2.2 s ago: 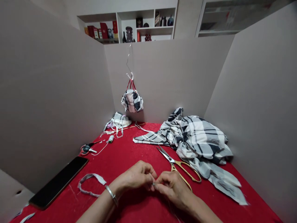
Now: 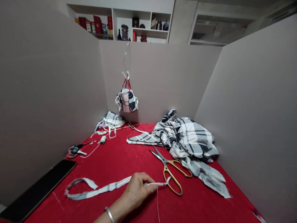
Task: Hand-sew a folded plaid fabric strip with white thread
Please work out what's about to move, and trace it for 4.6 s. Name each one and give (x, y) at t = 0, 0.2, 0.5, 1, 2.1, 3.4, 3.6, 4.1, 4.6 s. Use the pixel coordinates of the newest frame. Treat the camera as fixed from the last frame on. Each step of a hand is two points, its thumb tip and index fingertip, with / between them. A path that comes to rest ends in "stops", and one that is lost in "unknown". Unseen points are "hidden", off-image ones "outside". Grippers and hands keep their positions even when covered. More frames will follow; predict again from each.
needle with white thread: hidden (157, 197) (157, 194) (157, 194) (158, 196) (159, 196) (160, 197) (161, 201) (161, 198)
left hand: (158, 185)/(156, 188) (156, 184)/(157, 187) (154, 182)/(156, 185) (153, 183)/(156, 185) (153, 180)/(158, 185) (152, 180)/(154, 185) (153, 182)/(154, 189) (158, 185)/(160, 192) (155, 184)/(156, 188)

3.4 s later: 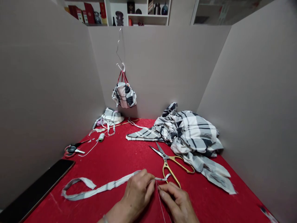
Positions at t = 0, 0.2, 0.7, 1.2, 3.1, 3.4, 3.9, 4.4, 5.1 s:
needle with white thread: (159, 196) (160, 197) (162, 202) (161, 198) (166, 197) (165, 194) (167, 199) (159, 179) (158, 180)
left hand: (151, 179)/(154, 183) (153, 181)/(154, 188) (158, 184)/(160, 191) (155, 183)/(156, 188) (151, 178)/(153, 181) (153, 180)/(153, 184) (154, 179)/(156, 184) (155, 178)/(158, 181) (155, 178)/(158, 182)
right hand: (160, 188)/(155, 191) (161, 188)/(155, 191) (163, 185)/(164, 181) (158, 169)/(159, 175) (177, 193)/(178, 190) (176, 184)/(175, 190) (165, 179)/(162, 184) (164, 190)/(156, 181) (163, 189)/(155, 180)

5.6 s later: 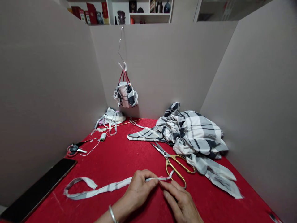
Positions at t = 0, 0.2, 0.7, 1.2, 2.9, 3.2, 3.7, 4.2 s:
needle with white thread: (160, 181) (160, 182) (160, 181) (162, 181) hidden (160, 198) (168, 197) (166, 198)
left hand: (157, 180)/(160, 184) (157, 179)/(160, 183) (155, 179)/(157, 184) (158, 181)/(160, 188) (152, 180)/(152, 184) (152, 180)/(153, 184) (157, 180)/(159, 188) (157, 178)/(161, 182)
right hand: (166, 191)/(157, 183) (165, 191)/(156, 183) (166, 190)/(157, 184) (164, 184)/(159, 186) unknown

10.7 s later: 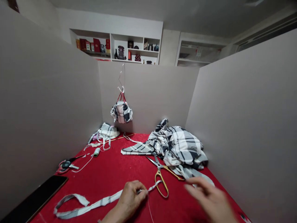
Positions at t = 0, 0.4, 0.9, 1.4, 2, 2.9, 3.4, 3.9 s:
folded plaid fabric strip: (105, 201) (105, 201) (109, 197) (107, 200) (94, 205) (108, 196) stops
needle with white thread: hidden (149, 200) (156, 201) (156, 209) (156, 210) (155, 199) stops
left hand: (145, 190)/(148, 195) (147, 188)/(147, 196) (152, 185)/(153, 191) (150, 188)/(154, 190) (147, 191)/(150, 191) (152, 181)/(150, 187) (148, 181)/(149, 185) (149, 182)/(150, 185)

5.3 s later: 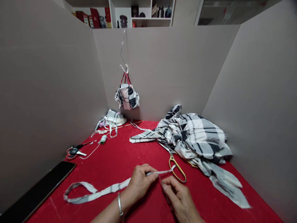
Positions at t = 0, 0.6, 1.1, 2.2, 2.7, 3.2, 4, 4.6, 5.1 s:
folded plaid fabric strip: (115, 188) (115, 188) (117, 188) (115, 192) (116, 190) (109, 193) (117, 191) stops
needle with white thread: (162, 187) (163, 188) (166, 193) hidden hidden (159, 210) (164, 202) (168, 204) (171, 206)
left hand: (157, 174)/(160, 176) (157, 173)/(160, 177) (163, 177)/(165, 183) (164, 190)/(166, 193) (162, 186)/(162, 189) (158, 186)/(160, 183) (159, 181)/(161, 185) (159, 180)/(160, 183) (162, 183)/(162, 185)
right hand: (163, 183)/(163, 191) (163, 182)/(163, 191) (165, 179)/(164, 185) unknown

